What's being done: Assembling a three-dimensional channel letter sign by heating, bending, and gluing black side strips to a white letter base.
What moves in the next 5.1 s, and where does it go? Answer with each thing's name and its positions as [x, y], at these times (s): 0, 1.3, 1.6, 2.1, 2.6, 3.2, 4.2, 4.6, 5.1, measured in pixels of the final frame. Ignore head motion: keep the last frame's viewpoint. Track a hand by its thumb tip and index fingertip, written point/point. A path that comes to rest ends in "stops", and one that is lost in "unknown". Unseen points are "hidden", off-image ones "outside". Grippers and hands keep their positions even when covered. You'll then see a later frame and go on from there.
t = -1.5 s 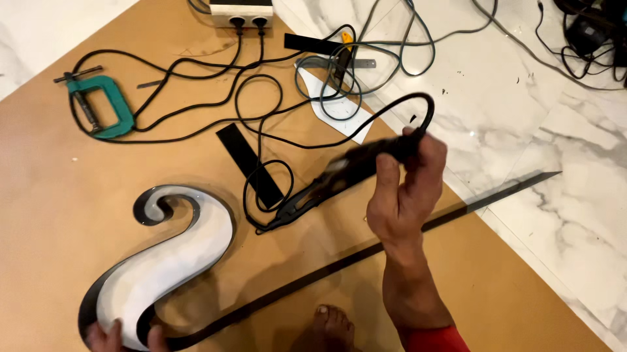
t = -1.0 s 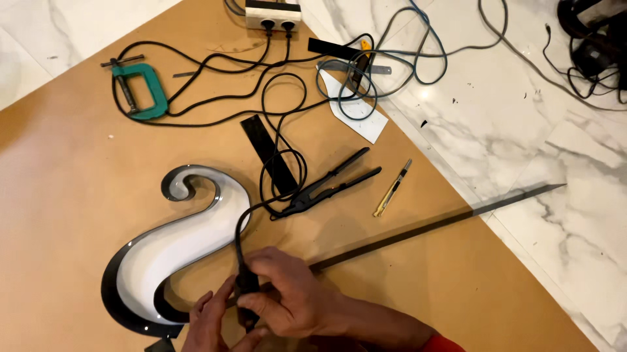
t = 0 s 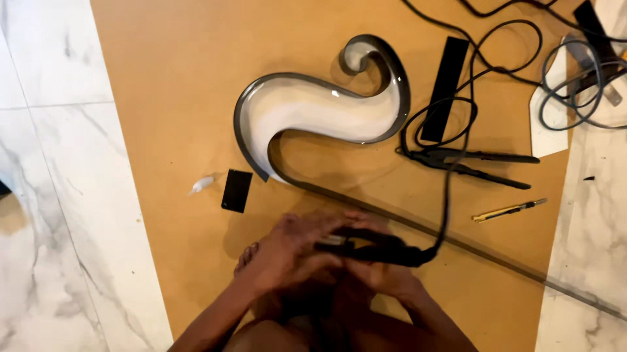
black hair straightener with white plates: [370, 247] [308, 218] [306, 217] [303, 217] [300, 216] [301, 216] [296, 210] [289, 214] [288, 216]
white S-shaped letter base with black sides: [323, 110] [323, 110] [323, 110] [323, 110] [323, 110] [323, 110] [307, 115] stops
long black side strip: [456, 244] [456, 244] [456, 244] [456, 244] [456, 244] [456, 244] [456, 244] [430, 215] [433, 216]
left hand: [342, 263]/[351, 221] [265, 205]/[277, 180] [265, 206]/[276, 181] [265, 205]/[276, 181] [267, 205]/[276, 182] [287, 204]/[286, 177] [283, 204]/[296, 180] [283, 201]/[297, 179] [281, 197]/[300, 181]
right hand: [343, 257]/[352, 228] [291, 220]/[294, 196] [288, 220]/[294, 198] [286, 218]/[290, 199] [280, 220]/[288, 199] [285, 215]/[286, 193] [390, 221]/[389, 194] [440, 220]/[436, 216] [430, 219]/[432, 210]

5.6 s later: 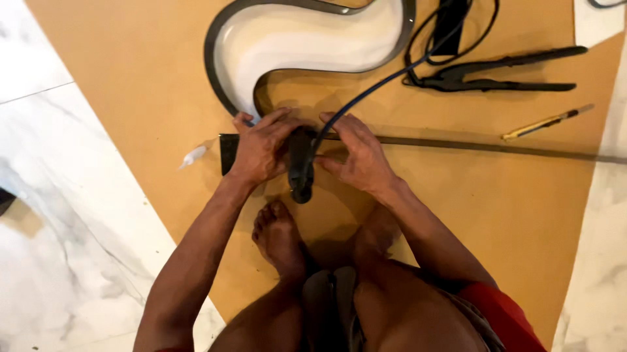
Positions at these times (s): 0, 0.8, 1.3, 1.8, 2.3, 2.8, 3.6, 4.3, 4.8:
black hair straightener with white plates: [301, 163] [309, 161] [306, 162] [307, 155] [310, 153] [312, 154] stops
long black side strip: [451, 145] [437, 141] [437, 143] [436, 143] [434, 147] stops
left hand: [287, 146]/[306, 124] [293, 149]/[297, 123] [291, 146]/[299, 122] [292, 145]/[295, 128] [294, 145]/[295, 131] [292, 148]/[297, 128] stops
right hand: [317, 156]/[321, 116] [292, 150]/[295, 121] [299, 143]/[293, 122] [293, 153]/[294, 120] [291, 166]/[288, 125] [287, 166]/[289, 126] [284, 162]/[282, 132] [285, 161]/[287, 132] [293, 157]/[291, 132]

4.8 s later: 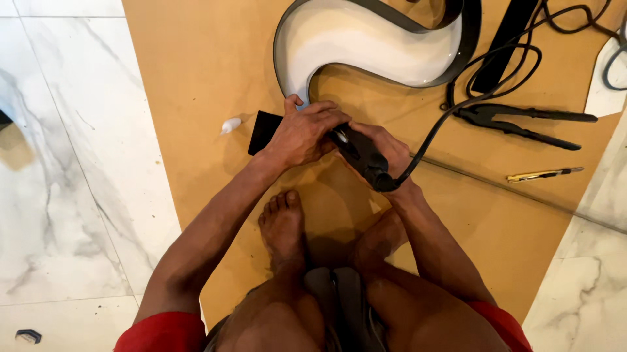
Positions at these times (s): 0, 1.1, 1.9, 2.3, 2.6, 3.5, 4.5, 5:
white S-shaped letter base with black sides: [367, 42] [375, 43] [376, 40] [378, 39] [375, 41] [380, 39] [385, 44] [375, 42]
long black side strip: [465, 174] [495, 178] [500, 177] [503, 178] [497, 179] [511, 181] [502, 180] [490, 176]
left hand: [336, 143]/[348, 119] [340, 151]/[347, 115] [342, 169]/[363, 116] [350, 162]/[367, 125] [346, 160]/[365, 126] [347, 162]/[372, 128] [343, 190]/[354, 114] [343, 148]/[354, 111]
right hand: [346, 150]/[353, 125] [360, 166]/[352, 121] [357, 159]/[351, 125] [354, 148]/[352, 129] [356, 146]/[352, 129] [351, 150]/[354, 128] [352, 170]/[357, 127] [356, 169]/[356, 123]

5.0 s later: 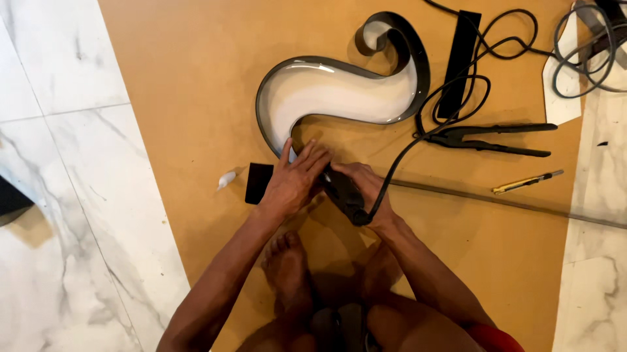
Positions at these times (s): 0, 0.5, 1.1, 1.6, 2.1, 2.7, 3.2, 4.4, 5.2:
long black side strip: [462, 195] [462, 193] [460, 192] [464, 194] [461, 194] [461, 194] [461, 193] [460, 192] [453, 217]
left hand: [328, 186]/[332, 153] [325, 183]/[332, 161] [322, 182]/[329, 163] [323, 189]/[334, 159] [322, 187]/[332, 163] [323, 191]/[333, 161] [323, 191]/[334, 159] [326, 192]/[348, 165] [330, 192]/[341, 169]
right hand: [338, 206]/[333, 165] [335, 203]/[333, 164] [334, 203]/[332, 160] [335, 201]/[332, 164] [331, 197]/[331, 162] [331, 195]/[331, 162] [332, 193]/[331, 161] [330, 185]/[338, 163] [360, 195]/[353, 185]

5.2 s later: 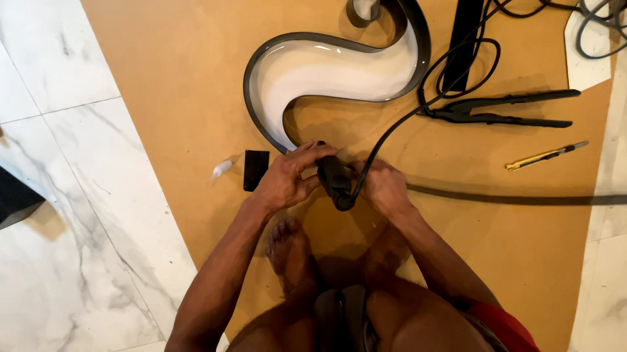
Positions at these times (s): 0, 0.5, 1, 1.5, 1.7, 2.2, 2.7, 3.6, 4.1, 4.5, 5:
black hair straightener with white plates: [334, 178] [334, 179] [334, 180] [334, 178] [333, 180] [332, 177] [397, 150] [469, 146] stops
white S-shaped letter base with black sides: [333, 71] [333, 71] [333, 71] [333, 71] [333, 71] [333, 71] [333, 71] [334, 71] [314, 69] [283, 76] [275, 81]
long black side strip: [460, 198] [462, 209] [462, 219] [463, 218] [464, 221] [467, 228] [491, 229] [460, 219] [459, 217] [467, 198] [461, 202]
left hand: [326, 177]/[335, 152] [326, 177]/[335, 154] [326, 177]/[334, 153] [325, 177]/[334, 153] [326, 178]/[334, 155] [329, 178]/[335, 152] [329, 188]/[311, 124] [284, 143]/[294, 101] [285, 106]/[282, 109] [266, 128]/[265, 136] [275, 140]/[265, 144]
right hand: [361, 178]/[354, 169] [363, 180]/[357, 175] [360, 180]/[351, 168] [356, 186]/[353, 175] [357, 180]/[352, 168] [334, 182]/[337, 145] [347, 181]/[370, 139] [377, 192]/[382, 162] [368, 176]/[361, 166] [371, 162]/[365, 151] [354, 156]/[347, 149]

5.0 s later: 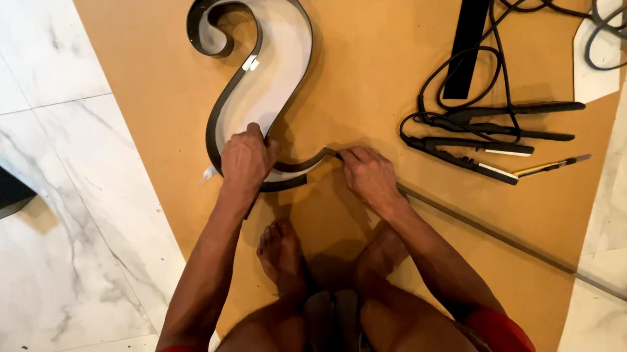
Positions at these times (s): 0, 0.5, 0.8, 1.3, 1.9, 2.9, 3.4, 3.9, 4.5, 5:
white S-shaped letter base with black sides: [268, 83] [268, 85] [268, 85] [266, 85] [263, 92] [259, 93] stops
long black side strip: [453, 215] [451, 207] [449, 210] [447, 211] [443, 211] [436, 204] stops
left hand: [267, 144]/[257, 147] [264, 142]/[262, 145] [267, 142]/[265, 147] [267, 144]/[263, 144] [319, 166]/[314, 132] [319, 165]/[304, 132] [314, 158]/[304, 135] stops
right hand: [348, 162]/[341, 155] [345, 160]/[339, 150] [344, 158]/[338, 148] [343, 154]/[337, 146] [338, 154]/[339, 149] stops

